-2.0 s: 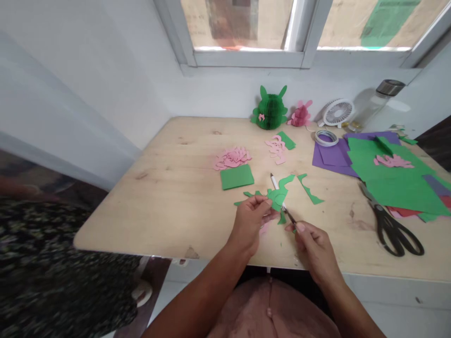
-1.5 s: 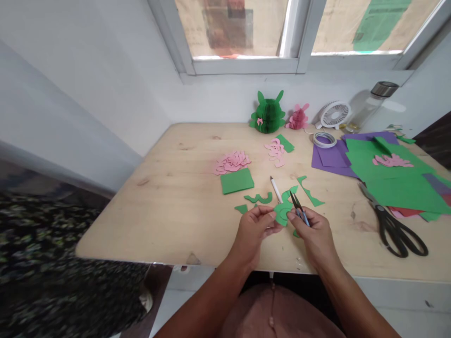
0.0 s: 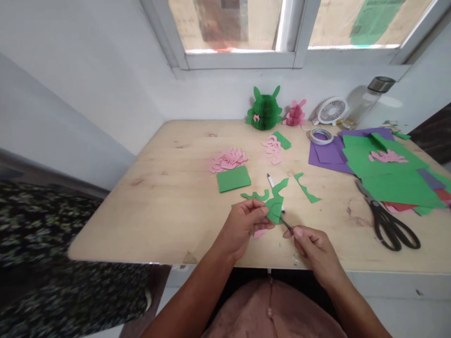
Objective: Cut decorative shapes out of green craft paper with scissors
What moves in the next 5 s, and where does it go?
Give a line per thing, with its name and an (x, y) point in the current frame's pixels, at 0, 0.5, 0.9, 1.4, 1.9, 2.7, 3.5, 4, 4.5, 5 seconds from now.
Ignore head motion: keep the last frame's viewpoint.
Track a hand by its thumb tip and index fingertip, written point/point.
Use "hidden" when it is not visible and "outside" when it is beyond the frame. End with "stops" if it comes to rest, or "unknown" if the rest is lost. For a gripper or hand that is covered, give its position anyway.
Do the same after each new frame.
left hand: (273, 209)/(264, 210) (275, 207)/(267, 209) (278, 209)/(271, 211) (277, 209)/(272, 213) (279, 209)/(272, 212) (278, 208)/(273, 211) (279, 207)/(273, 210) (279, 207)/(274, 211) (279, 206)/(273, 209) (275, 205)/(269, 208)

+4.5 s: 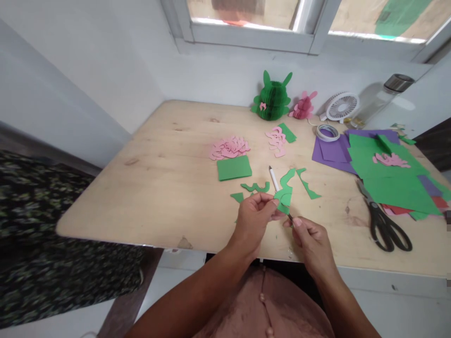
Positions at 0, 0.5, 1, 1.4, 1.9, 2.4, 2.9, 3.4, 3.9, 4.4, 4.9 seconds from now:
green paper cutout: (284, 198) (279, 197) (285, 204) (282, 204) (275, 195) (280, 196) stops
small thread snips with blue handle: (291, 220) (289, 218) (303, 210) (301, 209) (287, 213) stops
left hand: (282, 200)/(275, 202) (277, 199)/(270, 201) (282, 209)/(277, 209) (279, 205)/(274, 207) (272, 196)/(267, 199) (279, 196)/(271, 197) (277, 194)/(271, 197) stops
right hand: (292, 219)/(285, 230) (293, 221)/(284, 228) (290, 213)/(289, 215) (292, 211)/(289, 216) (292, 214)/(279, 223) (291, 213)/(279, 223) (287, 213)/(277, 222) (284, 215)/(275, 222) (285, 216)/(276, 222) (287, 213)/(279, 223) (287, 213)/(279, 224)

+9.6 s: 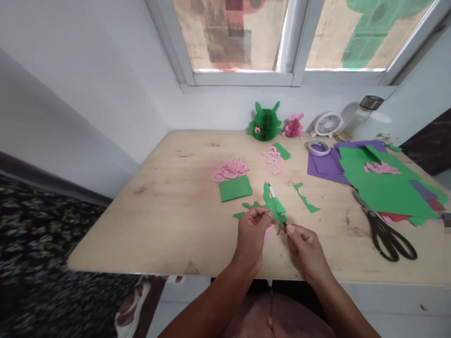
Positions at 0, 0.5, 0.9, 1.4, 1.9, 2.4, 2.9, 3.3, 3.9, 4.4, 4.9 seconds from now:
green paper cutout: (276, 208) (278, 208) (277, 208) (278, 207) (278, 208) (279, 210) (276, 210) (276, 209) (274, 217) (276, 221) (277, 214)
small thread snips with blue handle: (285, 227) (286, 226) (286, 226) (286, 226) (285, 226) (286, 227) (285, 227) (289, 226) (294, 213) (293, 214) (295, 210)
left hand: (274, 212)/(270, 213) (276, 212)/(272, 213) (275, 213)/(271, 214) (276, 212)/(271, 213) (276, 212)/(271, 213) (275, 210)/(272, 210) (274, 209)/(271, 210) (271, 209)/(269, 211) (273, 218)/(269, 215) (274, 220)/(275, 218) (278, 223)/(275, 216)
right hand: (287, 225)/(282, 238) (287, 224)/(279, 235) (287, 225)/(281, 237) (287, 224)/(281, 236) (287, 224)/(281, 234) (287, 226)/(282, 237) (286, 227)/(283, 240) (292, 226)/(285, 235) (296, 218)/(289, 223) (283, 218)/(283, 224) (284, 212)/(284, 216)

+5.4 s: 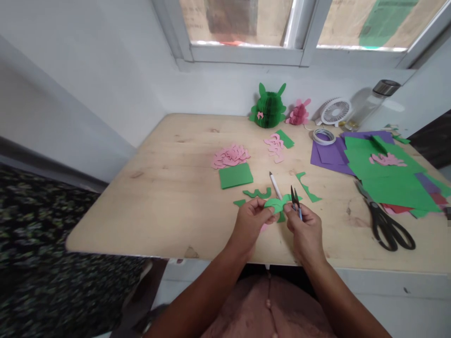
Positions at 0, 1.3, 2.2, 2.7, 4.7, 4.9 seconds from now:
green paper cutout: (277, 204) (269, 194) (274, 193) stops
small thread snips with blue handle: (297, 203) (283, 216) stops
left hand: (278, 208)/(271, 211) (272, 198)/(267, 199) (277, 197)/(273, 199) (276, 198)/(273, 199) (277, 197)/(272, 199) (274, 195)/(269, 197)
right hand: (285, 205)/(285, 210) (286, 216)/(277, 227) (287, 214)/(279, 222) (287, 213)/(278, 223) (286, 213)/(279, 222) (289, 217)/(278, 223)

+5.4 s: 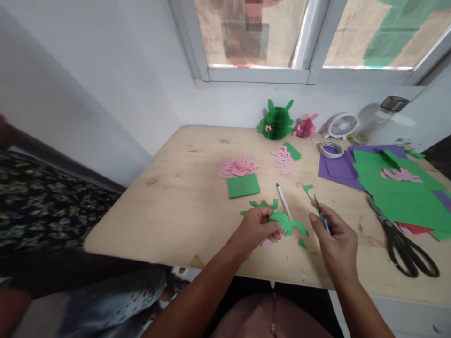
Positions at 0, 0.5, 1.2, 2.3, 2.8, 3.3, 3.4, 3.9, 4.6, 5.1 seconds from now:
green paper cutout: (283, 223) (286, 234) (283, 228) (288, 227) (284, 226) (284, 225) (283, 225) (284, 233) stops
small thread snips with blue handle: (322, 216) (300, 225) (302, 224) (312, 221) (307, 219) (305, 214) (304, 216) (306, 220) (302, 227) (302, 229)
left hand: (285, 225)/(281, 228) (284, 235)/(284, 235) (288, 232)/(282, 232) (285, 231)/(279, 222) (284, 226)/(282, 228) (284, 225)/(278, 225) (282, 223)/(277, 225) (283, 228)/(280, 229) (285, 226)/(283, 230) (287, 225)/(282, 230)
right hand: (309, 216)/(310, 205) (287, 227)/(288, 231) (290, 226)/(290, 231) (299, 222)/(303, 234) (295, 222)/(301, 237) (295, 221)/(302, 237) (293, 222)/(299, 234) (296, 228)/(294, 228) (289, 231)/(290, 236) (290, 232)/(290, 236)

